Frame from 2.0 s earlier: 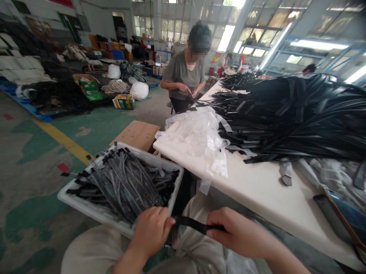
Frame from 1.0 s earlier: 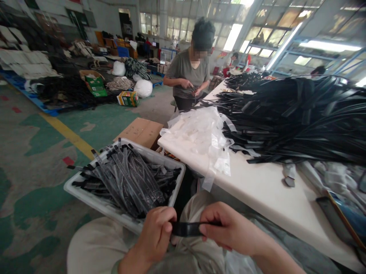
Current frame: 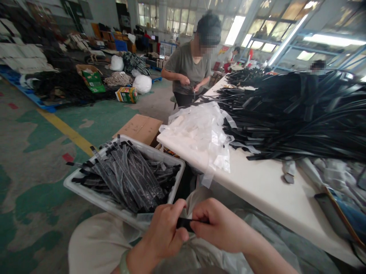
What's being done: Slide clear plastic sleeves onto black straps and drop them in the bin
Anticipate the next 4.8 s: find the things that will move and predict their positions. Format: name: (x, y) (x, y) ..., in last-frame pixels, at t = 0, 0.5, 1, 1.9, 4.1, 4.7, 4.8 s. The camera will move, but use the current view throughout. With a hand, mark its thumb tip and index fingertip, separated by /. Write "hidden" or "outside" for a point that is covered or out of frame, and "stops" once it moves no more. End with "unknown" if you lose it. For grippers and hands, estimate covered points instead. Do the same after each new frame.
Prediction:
black strap: (184, 224) (178, 218) (186, 218) (163, 187) hidden hidden hidden
clear plastic sleeve: (145, 218) (153, 216) (166, 213) (148, 184) hidden hidden hidden
black strap: hidden hidden hidden hidden (287, 153) (288, 186) (288, 196)
clear plastic sleeve: hidden hidden hidden hidden hidden (219, 169) (208, 178)
left hand: (190, 240)/(191, 217) (173, 233)/(168, 206) (170, 200)/(166, 216) (163, 170)/(153, 186) (176, 184)/(184, 174) (207, 186)/(213, 197) unknown
right hand: (197, 229)/(208, 234) (194, 221)/(200, 231) (212, 227)/(225, 239) (178, 195)/(191, 209) (285, 153)/(275, 148) unknown

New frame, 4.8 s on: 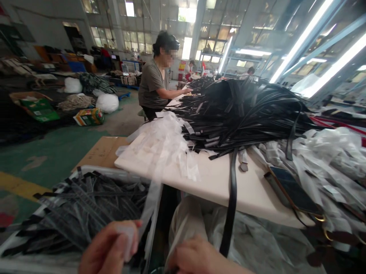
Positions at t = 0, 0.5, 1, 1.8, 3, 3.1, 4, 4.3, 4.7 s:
black strap: (232, 194) (212, 219) (208, 221) (210, 216) (156, 249) (150, 251) (134, 271) (132, 255) (119, 250)
clear plastic sleeve: (161, 201) outside outside outside outside (125, 260) outside outside (109, 259)
right hand: outside outside (114, 271)/outside (117, 271)/(132, 271) (162, 253)/(168, 258) (157, 255)/(167, 265) (151, 272)/(156, 273) (134, 259)/(141, 267) (133, 247)/(142, 251)

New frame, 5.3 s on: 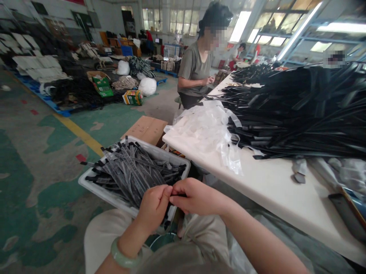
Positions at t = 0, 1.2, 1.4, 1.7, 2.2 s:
black strap: (171, 199) (174, 193) (167, 196) (153, 198) (141, 194)
clear plastic sleeve: (167, 213) (160, 197) hidden hidden hidden
left hand: (168, 186)/(164, 203) (160, 194)/(162, 193) (167, 204)/(166, 198) (144, 207)/(155, 192) (137, 194)/(139, 172)
right hand: (175, 203)/(186, 208) (191, 193)/(193, 201) (174, 201)/(177, 207) (154, 203)/(164, 205) (131, 190)/(143, 196)

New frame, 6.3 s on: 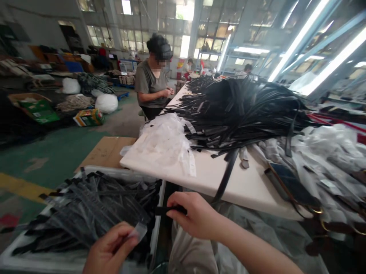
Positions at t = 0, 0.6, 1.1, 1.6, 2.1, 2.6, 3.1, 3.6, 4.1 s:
black strap: (222, 186) (211, 198) (211, 204) (162, 245) (154, 250) (136, 258) (124, 229) (110, 244) (133, 220)
clear plastic sleeve: hidden (143, 266) (154, 258) (132, 267) outside (125, 268) (119, 250) outside (125, 230)
right hand: (169, 219)/(167, 217) outside/(151, 256) (167, 253)/(174, 251) (173, 237)/(181, 239) (170, 240)/(174, 252) (147, 255)/(156, 261) (129, 232)/(135, 234) (127, 234)/(140, 232) (149, 214)/(141, 217)

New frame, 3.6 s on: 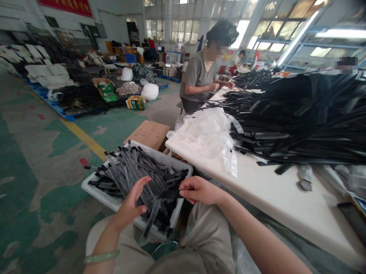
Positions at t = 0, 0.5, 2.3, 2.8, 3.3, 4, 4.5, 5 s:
black strap: (163, 197) (174, 189) (60, 92) (141, 183) hidden hidden hidden hidden
clear plastic sleeve: (152, 218) (164, 194) (59, 101) (141, 183) hidden hidden hidden hidden
black strap: hidden hidden hidden hidden hidden hidden (281, 152) (289, 145)
clear plastic sleeve: hidden hidden hidden hidden (227, 166) (240, 197) (200, 205) (158, 213)
left hand: (148, 204)/(151, 179) (170, 191)/(167, 197) (90, 227)/(83, 222) unknown
right hand: (177, 195)/(184, 199) (192, 189)/(184, 189) (128, 101)/(131, 84) (148, 222)/(147, 200) (230, 182)/(231, 160) unknown

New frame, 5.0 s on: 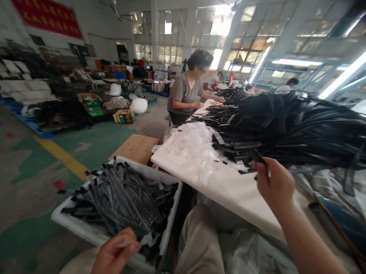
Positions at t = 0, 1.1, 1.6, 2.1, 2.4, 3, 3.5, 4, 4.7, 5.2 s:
black strap: (257, 156) (233, 205) (233, 210) (230, 196) (229, 195) (228, 203) (186, 231) (188, 229) (171, 202) (170, 186)
clear plastic sleeve: (140, 241) (153, 248) (151, 250) (150, 252) (125, 264) (111, 252) (117, 246) (126, 237) (157, 210) (162, 201)
left hand: (136, 239)/(130, 258) (157, 246)/(156, 254) (157, 245)/(153, 259) (158, 248)/(162, 255) (166, 248)/(173, 257) (160, 232)/(163, 243) (169, 224)/(169, 239) (174, 232)/(175, 229) (159, 195)/(166, 202) (167, 190)/(175, 183)
right hand: (257, 166)/(252, 163) (184, 233)/(185, 239) (180, 244)/(182, 249) (192, 249)/(188, 251) (186, 258)/(185, 260) (178, 236)/(184, 235) (188, 230)/(194, 234) (202, 230)/(205, 234) (183, 201)/(191, 210) (171, 196)/(179, 201)

